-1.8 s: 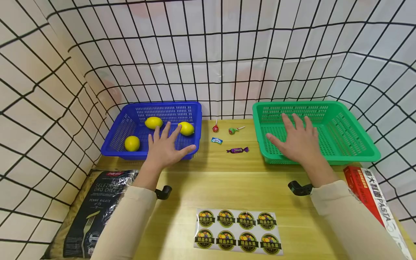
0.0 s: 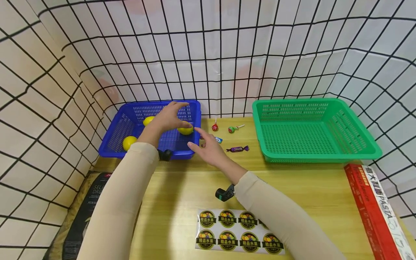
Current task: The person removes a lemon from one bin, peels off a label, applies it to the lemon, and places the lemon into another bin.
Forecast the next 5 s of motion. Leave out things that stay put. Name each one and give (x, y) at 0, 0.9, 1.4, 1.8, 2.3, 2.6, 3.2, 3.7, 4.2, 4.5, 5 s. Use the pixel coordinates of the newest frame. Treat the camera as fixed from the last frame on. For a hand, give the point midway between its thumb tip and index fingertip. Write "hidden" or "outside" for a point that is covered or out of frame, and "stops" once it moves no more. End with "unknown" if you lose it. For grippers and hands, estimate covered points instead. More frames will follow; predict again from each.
yellow lemon: (185, 129) (185, 129) (185, 129) (185, 129) (186, 128) (186, 127) (177, 112) (177, 124) (204, 159) (217, 173) (226, 173)
left hand: (193, 114) (191, 121) (191, 123) (192, 123) (193, 126) (193, 126) (184, 112) (184, 123) (211, 155) (223, 167) (232, 164)
right hand: (195, 134) (194, 137) (194, 138) (194, 137) (194, 138) (194, 138) (193, 137) (205, 140) (230, 176) (250, 188) (265, 213)

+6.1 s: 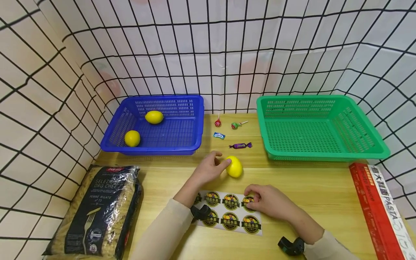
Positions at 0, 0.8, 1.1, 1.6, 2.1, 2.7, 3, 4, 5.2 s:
yellow lemon: (233, 167) (241, 156) stops
round black and gold label: (250, 203) (242, 195) (242, 196) (242, 196) (239, 190) (236, 189) (232, 175) (232, 172) (242, 154)
white sheet of round labels: (222, 211) (215, 206) stops
left hand: (230, 158) (234, 197) (234, 198) (234, 197) (235, 196) (235, 184) (228, 175) (235, 168) (243, 146)
right hand: (248, 200) (240, 194) (242, 192) (244, 190) (244, 185) (238, 182) (239, 183) (239, 184) (244, 163)

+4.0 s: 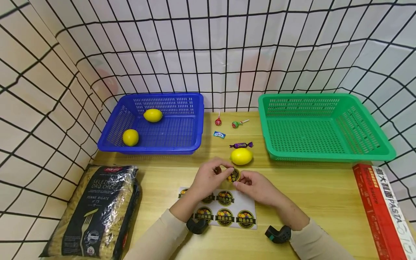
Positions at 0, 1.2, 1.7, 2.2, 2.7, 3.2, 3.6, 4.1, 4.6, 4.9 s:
round black and gold label: (233, 174) (242, 154) (243, 155) (243, 154) (243, 154) (242, 154) (242, 155) (243, 158) (238, 162) (237, 163)
left hand: (236, 169) (244, 146) (244, 147) (245, 147) (245, 147) (245, 147) (245, 148) (245, 152) (240, 154) (236, 156)
right hand: (239, 186) (245, 164) (244, 164) (245, 164) (245, 165) (245, 165) (245, 165) (247, 165) (246, 161) (246, 162)

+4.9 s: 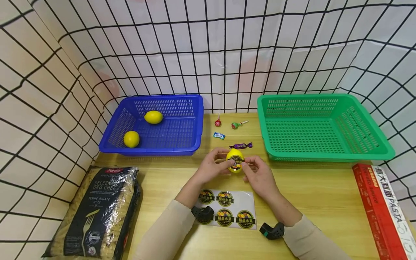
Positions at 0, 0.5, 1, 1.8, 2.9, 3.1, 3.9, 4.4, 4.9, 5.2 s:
yellow lemon: (235, 160) (235, 164) (240, 165) (246, 168) (238, 174) (239, 167) (233, 167) (239, 164) stops
round black and gold label: (236, 163) (236, 165) (241, 168) (248, 172) (238, 176) (239, 169) (232, 169) (238, 166) stops
left hand: (235, 156) (234, 159) (238, 161) (244, 165) (237, 166) (235, 162) (230, 156) (235, 158) stops
right hand: (245, 162) (245, 164) (246, 159) (255, 157) (242, 163) (244, 161) (242, 165) (253, 162) (292, 160) (309, 155)

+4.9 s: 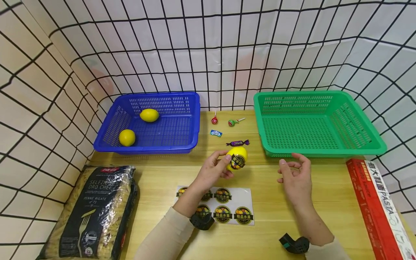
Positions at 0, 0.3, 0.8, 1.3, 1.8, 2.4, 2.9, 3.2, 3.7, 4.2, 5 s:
yellow lemon: (237, 157) (237, 159) (238, 160) (240, 155) (258, 136) (278, 133) (282, 130) (283, 127) (282, 134) (279, 135) (275, 140)
round black and gold label: (237, 162) (238, 163) (240, 164) (244, 160) (266, 141) (287, 135) (288, 130) (288, 128) (288, 134) (286, 138) hidden
left hand: (234, 155) (234, 156) (235, 157) (237, 152) (261, 136) (282, 131) (286, 129) (287, 129) (287, 135) (286, 136) (263, 150)
right hand: (288, 156) (305, 152) (313, 146) stops

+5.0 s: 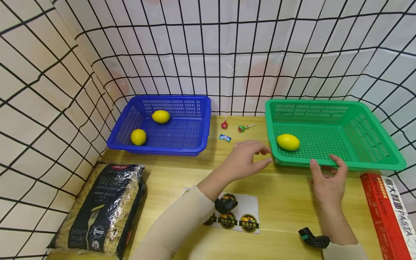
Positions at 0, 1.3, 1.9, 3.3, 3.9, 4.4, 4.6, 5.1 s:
left hand: (273, 157) (181, 114) (166, 99) (165, 110) (164, 113) (165, 116) stops
right hand: (323, 157) (233, 161) (206, 142) (203, 139) stops

